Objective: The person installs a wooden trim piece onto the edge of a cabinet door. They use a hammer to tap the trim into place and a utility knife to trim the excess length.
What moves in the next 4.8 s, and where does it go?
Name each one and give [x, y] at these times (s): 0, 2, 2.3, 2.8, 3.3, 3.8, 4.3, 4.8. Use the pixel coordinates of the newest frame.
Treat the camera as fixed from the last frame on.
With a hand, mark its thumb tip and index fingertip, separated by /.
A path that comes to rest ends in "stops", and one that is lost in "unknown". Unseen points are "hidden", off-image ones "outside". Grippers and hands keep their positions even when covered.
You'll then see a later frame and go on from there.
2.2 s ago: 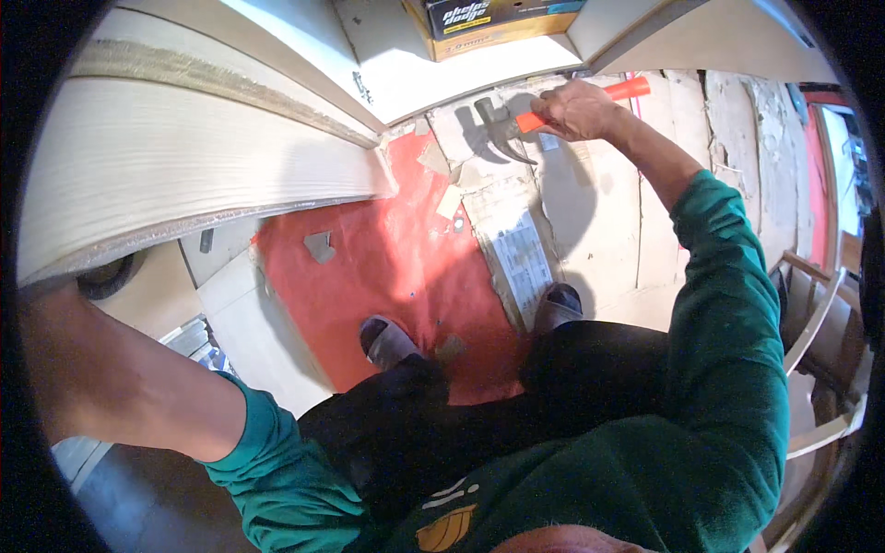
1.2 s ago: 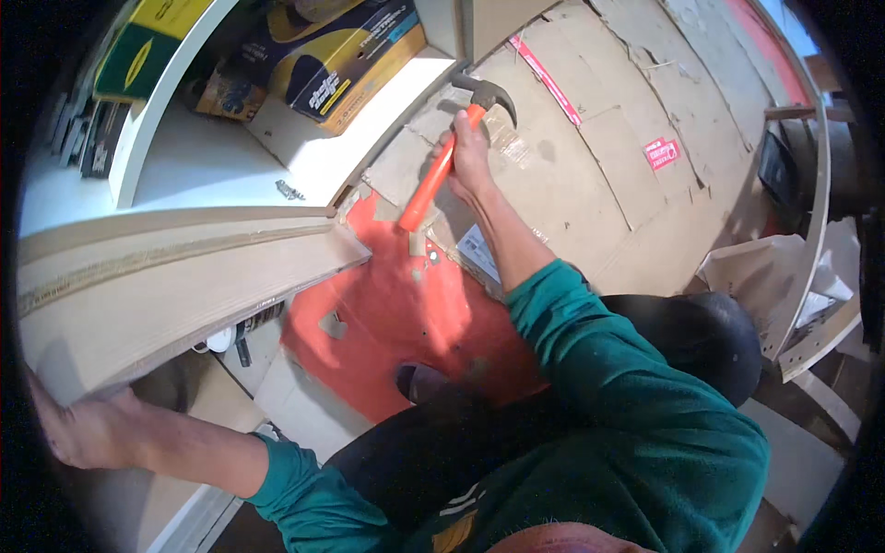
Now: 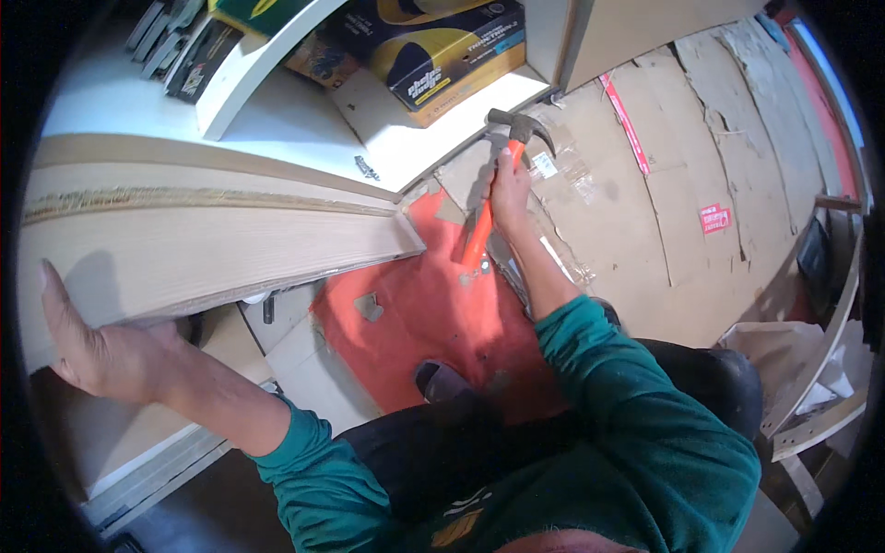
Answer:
claw hammer with orange handle: [501, 177] [593, 208] stops
right hand: [508, 149]/[499, 164] [400, 198]/[400, 189] [391, 204]/[398, 196] outside unknown

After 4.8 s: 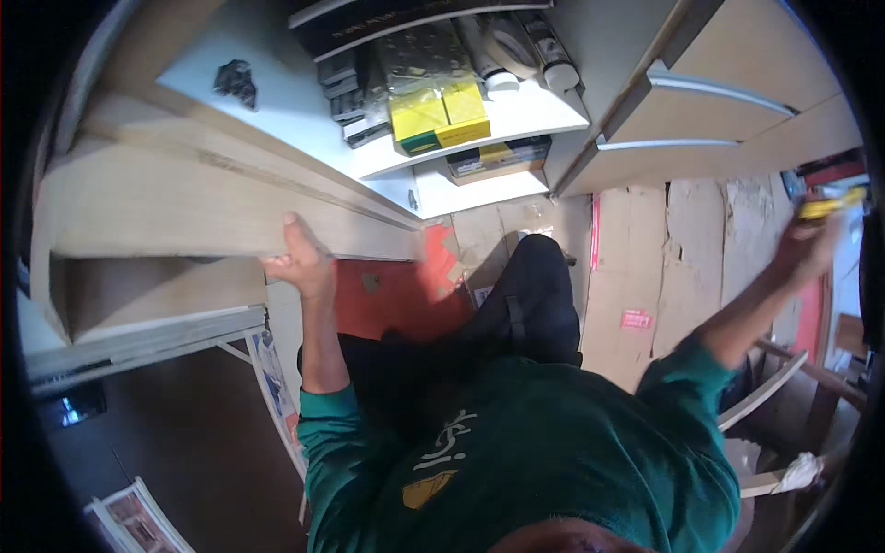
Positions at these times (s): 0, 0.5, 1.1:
yellow utility knife: [584, 178] [489, 224] [423, 225]
left hand: [285, 216]/[265, 212] [278, 229]/[250, 229] [254, 207]/[250, 190]

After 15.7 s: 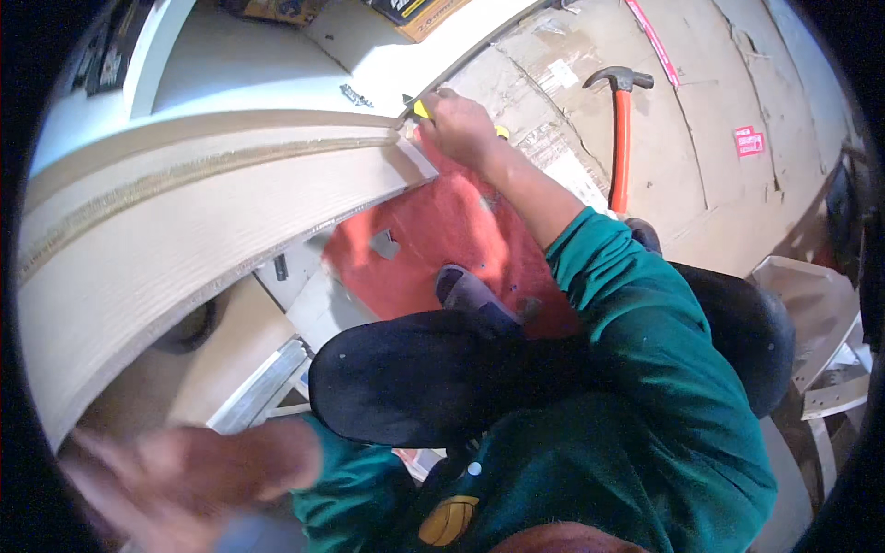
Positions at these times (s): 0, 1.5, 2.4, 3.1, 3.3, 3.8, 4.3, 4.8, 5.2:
yellow utility knife: [426, 112] [423, 118] [430, 99] [440, 112] [442, 114] [441, 123] [433, 114] [432, 108] [428, 108]
right hand: [424, 118]/[428, 107] [430, 124]/[428, 123] [403, 107]/[422, 104] [437, 121]/[446, 97] [435, 125]/[440, 105] [438, 130]/[437, 114] [440, 122]/[439, 120] [433, 119]/[435, 110] [432, 116]/[434, 116]

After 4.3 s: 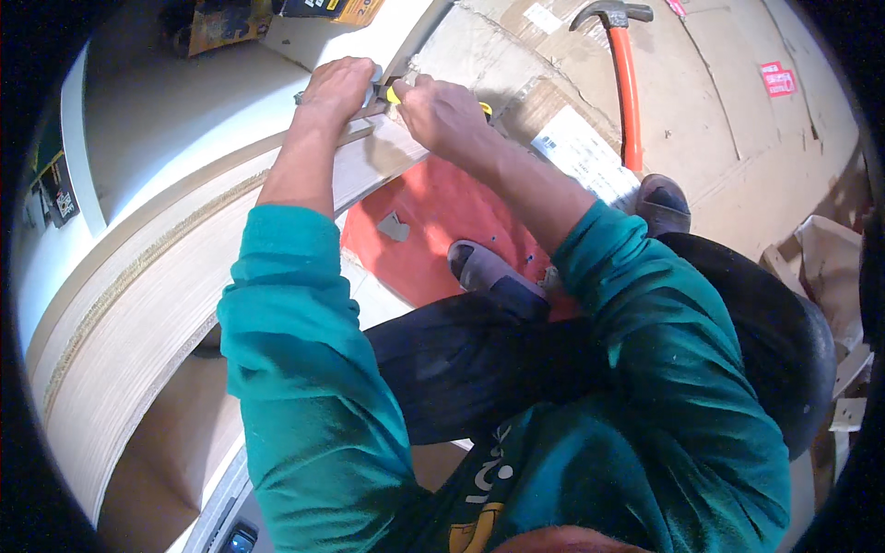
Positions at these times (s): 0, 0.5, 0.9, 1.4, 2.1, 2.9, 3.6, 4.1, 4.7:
right hand: [410, 104]/[410, 101] [404, 101]/[406, 90] [400, 99]/[404, 98] [404, 94]/[398, 82] [410, 97]/[407, 84] [412, 99]/[412, 94] [411, 94]/[414, 93] [414, 93]/[414, 92] [405, 96]/[404, 84]

